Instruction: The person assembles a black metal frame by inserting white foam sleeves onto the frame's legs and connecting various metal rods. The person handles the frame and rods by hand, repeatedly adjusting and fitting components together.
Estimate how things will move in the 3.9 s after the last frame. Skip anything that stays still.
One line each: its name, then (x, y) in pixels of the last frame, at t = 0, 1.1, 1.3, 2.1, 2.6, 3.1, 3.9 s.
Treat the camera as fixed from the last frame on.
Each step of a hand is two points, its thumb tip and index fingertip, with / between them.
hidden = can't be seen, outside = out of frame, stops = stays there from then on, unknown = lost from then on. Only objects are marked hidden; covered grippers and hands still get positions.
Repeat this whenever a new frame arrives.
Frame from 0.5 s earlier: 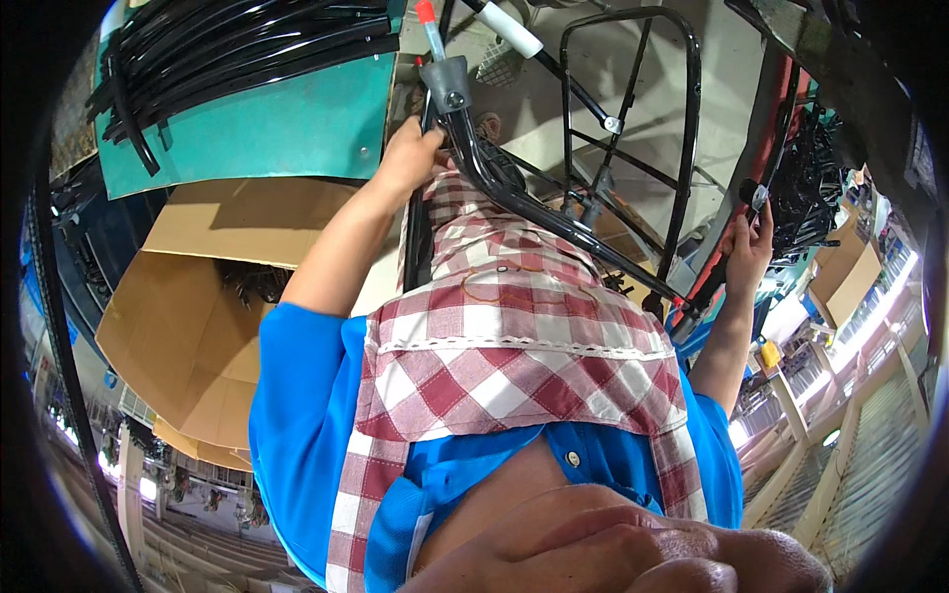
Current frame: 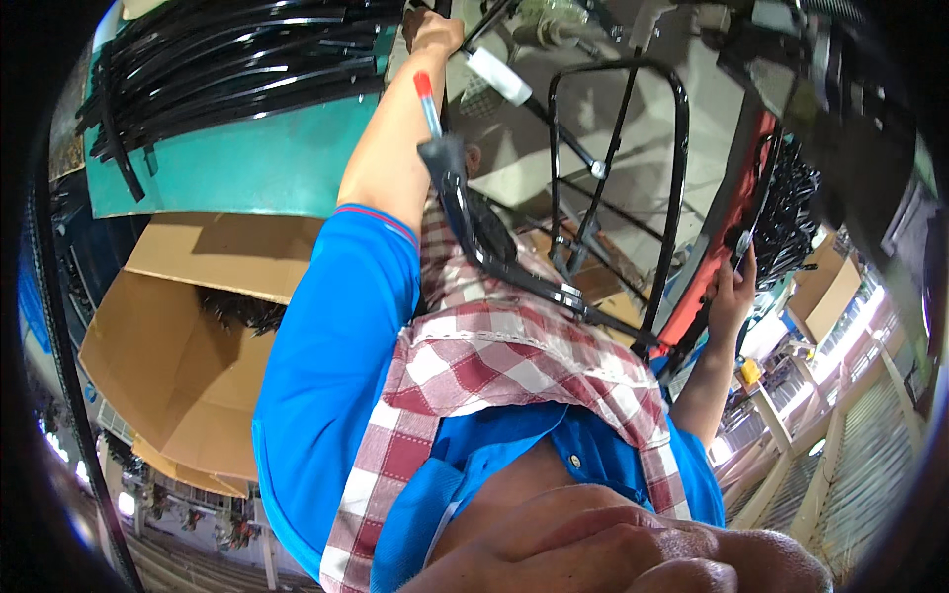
black metal frame assembly: (593, 230) (591, 204) (588, 192) (595, 183) (609, 179) (611, 178) (591, 241)
curved black metal tube: (463, 40) (455, 27) (442, 32) (246, 130) (329, 81) (441, 167) (440, 196)
left hand: (448, 25)/(427, 27) (457, 58)/(439, 58) (419, 81)/(406, 96) (235, 213)/(246, 239) (260, 184)/(248, 169) (379, 172)/(346, 140) (376, 183)/(362, 154)
right hand: (726, 261)/(745, 239) (719, 252)/(738, 229) (709, 230)/(705, 223) (679, 239)/(708, 214) (692, 237)/(717, 212) (692, 230)/(720, 206) (652, 282)/(680, 260)

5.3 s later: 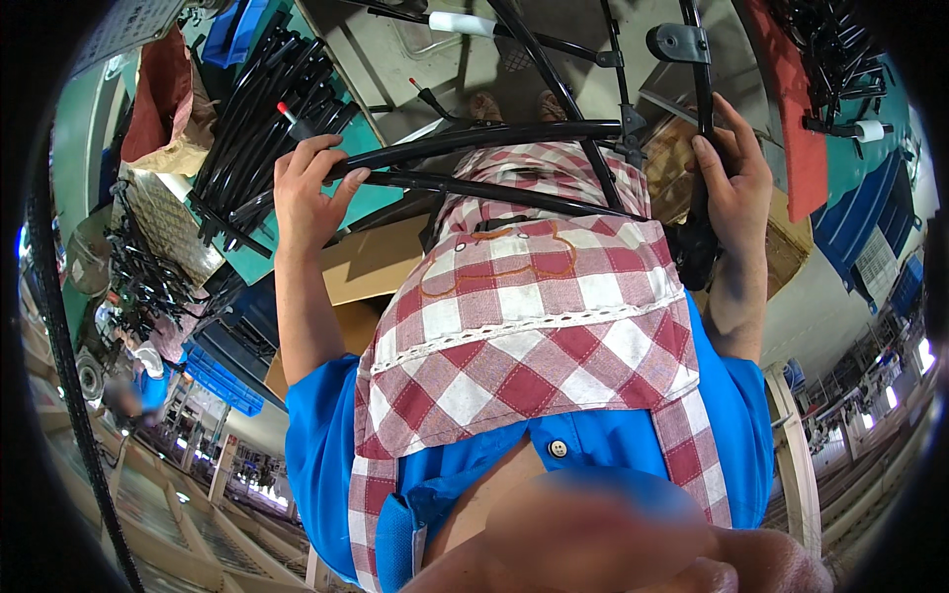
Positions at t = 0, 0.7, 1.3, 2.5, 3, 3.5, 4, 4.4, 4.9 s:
black metal frame assembly: (586, 126) (584, 119) (579, 163) (576, 170) (591, 119) (602, 127) (597, 111) (605, 124) (604, 121)
curved black metal tube: (430, 145) (527, 131) (537, 149) (581, 120) (536, 127) (563, 86) (557, 107) (572, 96) (573, 50)
left hand: (365, 171)/(342, 156) (473, 103)/(555, 64) (481, 112)/(531, 83) (424, 80)/(467, 29) (453, 132)/(439, 95) (586, 122)/(568, 83) (463, 97)/(459, 86) (487, 106)/(487, 97) (496, 61)/(504, 38)
right hand: (697, 140)/(713, 99) (702, 133)/(718, 91) (675, 184)/(701, 117) (669, 191)/(685, 130) (679, 178)/(694, 103) (769, 127)/(718, 119) (763, 124)/(719, 120) (759, 130)/(716, 133) (738, 126)/(712, 116)

